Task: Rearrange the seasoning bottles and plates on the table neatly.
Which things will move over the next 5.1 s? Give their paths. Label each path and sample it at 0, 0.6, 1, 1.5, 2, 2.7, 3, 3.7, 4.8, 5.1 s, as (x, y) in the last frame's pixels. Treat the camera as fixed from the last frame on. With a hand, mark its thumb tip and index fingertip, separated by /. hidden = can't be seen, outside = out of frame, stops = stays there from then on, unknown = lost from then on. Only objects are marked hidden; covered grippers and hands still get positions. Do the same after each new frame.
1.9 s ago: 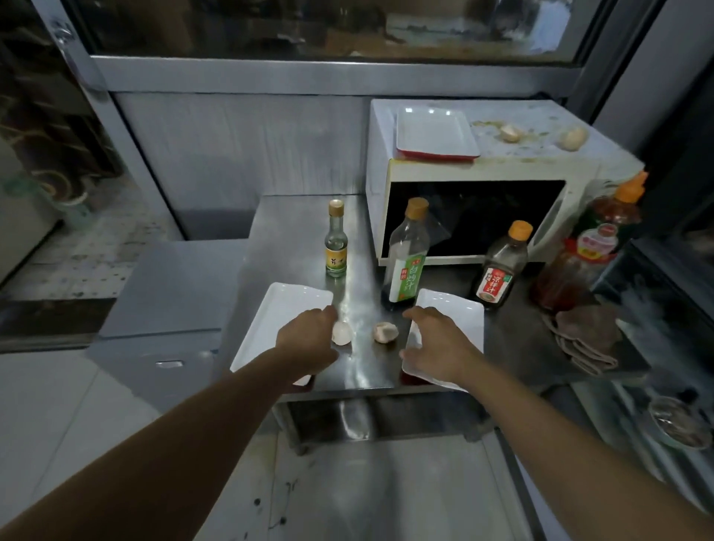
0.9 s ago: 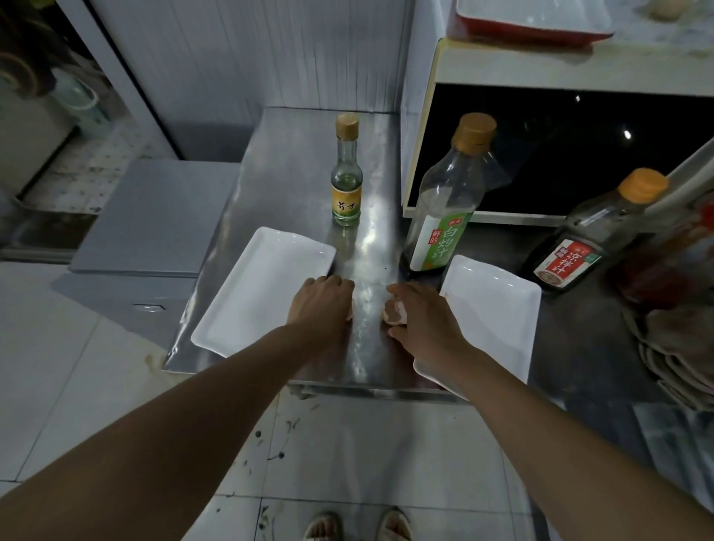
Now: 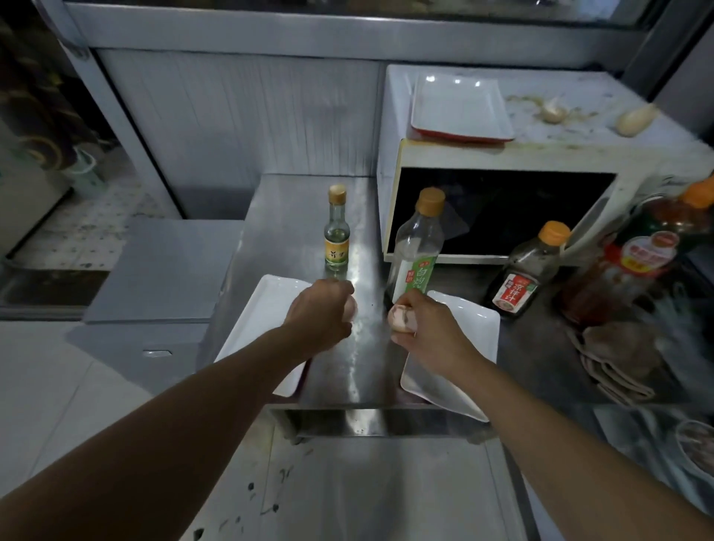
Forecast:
pale eggshell half: (349, 308) (400, 239) (490, 179) (576, 103) (567, 92) (564, 110) (564, 110) (568, 109) stops
brown eggshell half: (402, 319) (485, 254) (602, 196) (704, 104) (683, 86) (654, 92) (648, 97) (628, 113) (645, 89) (650, 99)
left hand: (348, 321)/(348, 293) (394, 258)/(402, 218) (489, 198)/(499, 154) (583, 117)/(575, 82) (579, 100)/(565, 77) (575, 109)/(560, 101) (574, 115)/(564, 97) (580, 110)/(569, 94) stops
right hand: (394, 333)/(396, 310) (459, 269)/(471, 237) (557, 204)/(583, 181) (676, 114)/(685, 93) (661, 94)/(661, 78) (641, 101)/(633, 75) (636, 105)/(627, 82) (625, 119)/(611, 94) (637, 93)/(631, 70) (638, 105)/(634, 79)

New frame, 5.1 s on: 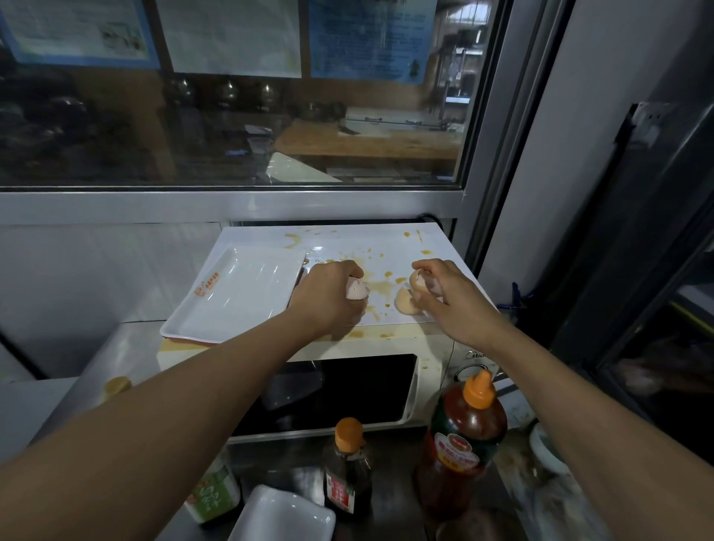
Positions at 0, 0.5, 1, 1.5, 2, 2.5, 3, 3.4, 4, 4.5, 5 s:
pale eggshell half: (357, 289) (352, 291) (350, 294) (351, 293) (357, 298) (372, 349) outside hidden hidden hidden hidden
brown eggshell half: (422, 282) (401, 296) (399, 297) (402, 293) (424, 289) (457, 353) outside hidden hidden hidden hidden
brown eggshell half: (406, 301) (391, 309) (387, 307) (391, 303) (412, 301) (424, 384) outside hidden hidden hidden hidden
left hand: (364, 289)/(359, 275) (360, 292)/(354, 276) (358, 298)/(353, 281) (360, 298)/(355, 279) (369, 304)/(362, 280) (383, 367)/(386, 330) outside unknown
right hand: (413, 288)/(410, 260) (392, 307)/(389, 276) (390, 311)/(387, 280) (393, 307)/(390, 276) (413, 301)/(409, 270) (432, 364)/(443, 318) outside unknown

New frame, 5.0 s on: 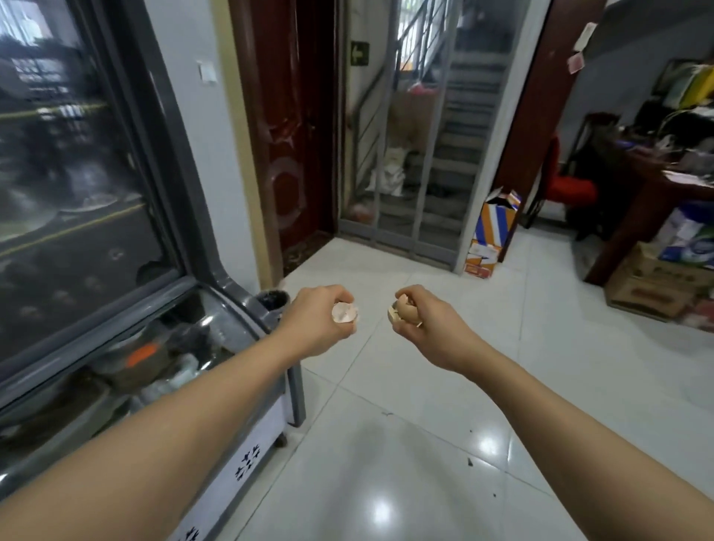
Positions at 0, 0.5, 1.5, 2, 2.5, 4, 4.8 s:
pale eggshell half: (344, 312) (386, 234) (369, 164) (355, 156) (319, 160) (273, 205) (275, 255)
brown eggshell half: (407, 309) (430, 224) (397, 154) (374, 144) (332, 148) (267, 194) (262, 245)
brown eggshell half: (394, 315) (423, 223) (394, 151) (374, 144) (333, 148) (271, 193) (265, 244)
left hand: (356, 322)/(353, 300) (400, 231)/(395, 218) (380, 159)/(377, 153) (366, 152)/(362, 147) (329, 156)/(323, 153) (276, 198)/(269, 201) (275, 247)/(271, 252)
right hand: (394, 316)/(394, 297) (423, 223)/(423, 213) (393, 152)/(392, 144) (374, 144)/(371, 139) (335, 149)/(329, 144) (272, 192)/(264, 193) (268, 243)/(261, 245)

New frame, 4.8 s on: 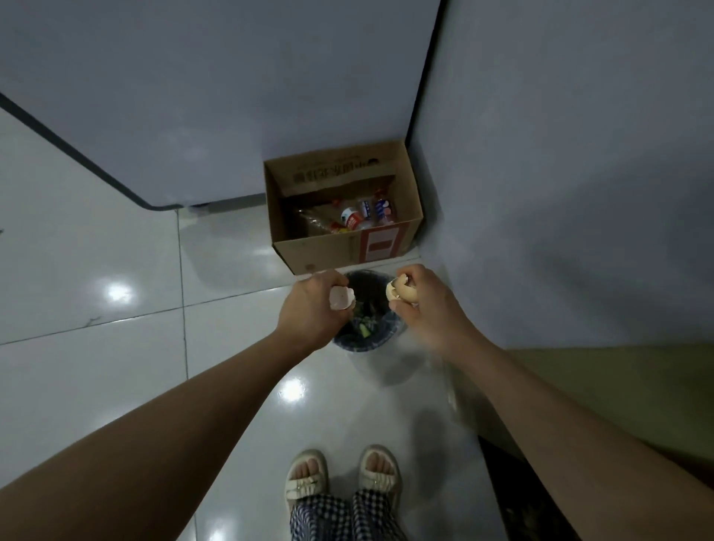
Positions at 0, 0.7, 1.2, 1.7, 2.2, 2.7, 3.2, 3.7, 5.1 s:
pale eggshell half: (341, 298) (349, 308) (353, 330) (353, 330) (353, 330) (353, 330) hidden hidden hidden
brown eggshell half: (406, 288) (369, 309) (365, 326) (365, 326) (365, 326) (365, 326) hidden hidden hidden
brown eggshell half: (393, 291) (365, 314) hidden hidden hidden hidden hidden hidden hidden
left hand: (355, 307)/(347, 283) (350, 313)/(351, 298) (343, 314)/(347, 294) (323, 312)/(322, 281) (212, 244)/(214, 169) unknown
right hand: (390, 298)/(395, 274) (365, 317)/(365, 299) (363, 324)/(366, 301) (358, 327)/(359, 285) (307, 292)/(296, 196) unknown

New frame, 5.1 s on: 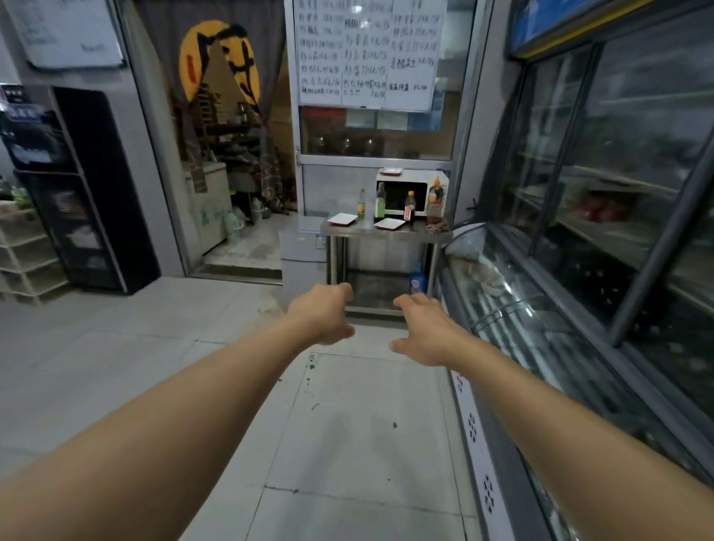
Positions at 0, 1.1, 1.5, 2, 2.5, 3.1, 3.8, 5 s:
left hand: (352, 326)/(350, 294) (364, 215)/(363, 205) (358, 198)/(358, 189) (364, 186)/(364, 178) (368, 182)/(368, 176) (369, 188)/(369, 184) (380, 199)/(378, 193) (387, 195)/(384, 189)
right hand: (387, 339)/(395, 296) (381, 219)/(386, 206) (372, 198)/(377, 187) (377, 189)/(382, 179) (384, 182)/(388, 174) (383, 187)/(391, 182) (392, 197)/(399, 194) (407, 209)/(415, 203)

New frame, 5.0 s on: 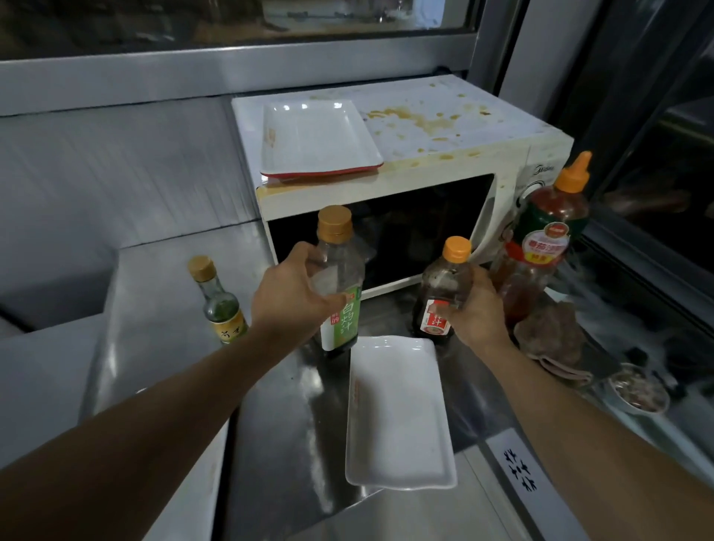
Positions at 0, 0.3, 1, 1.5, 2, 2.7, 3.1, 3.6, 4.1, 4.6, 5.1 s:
green-label sauce bottle with brown cap: (337, 284) (333, 284) (243, 284) outside outside outside (73, 191) (132, 197) (148, 200) (156, 203) (160, 201)
red-label dark sauce bottle with orange cap: (444, 292) (442, 292) (409, 262) (242, 280) (39, 261) (147, 139) (180, 168) (225, 195) (233, 207) (240, 209) (245, 208)
left hand: (350, 294)/(324, 261) (346, 295)/(319, 262) (266, 287)/(210, 240) outside outside outside (73, 190)/(52, 154) (132, 200)/(120, 170) (149, 206)/(140, 177) (159, 210)/(147, 180) (160, 208)/(152, 179)
right hand: (437, 309)/(457, 270) (431, 309)/(453, 276) (394, 282)/(421, 236) (211, 318)/(245, 246) outside/(9, 197) (110, 148)/(146, 102) (164, 180)/(180, 145) (215, 207)/(225, 172) (227, 217)/(238, 192) (227, 234)/(244, 228) (227, 229)/(245, 218)

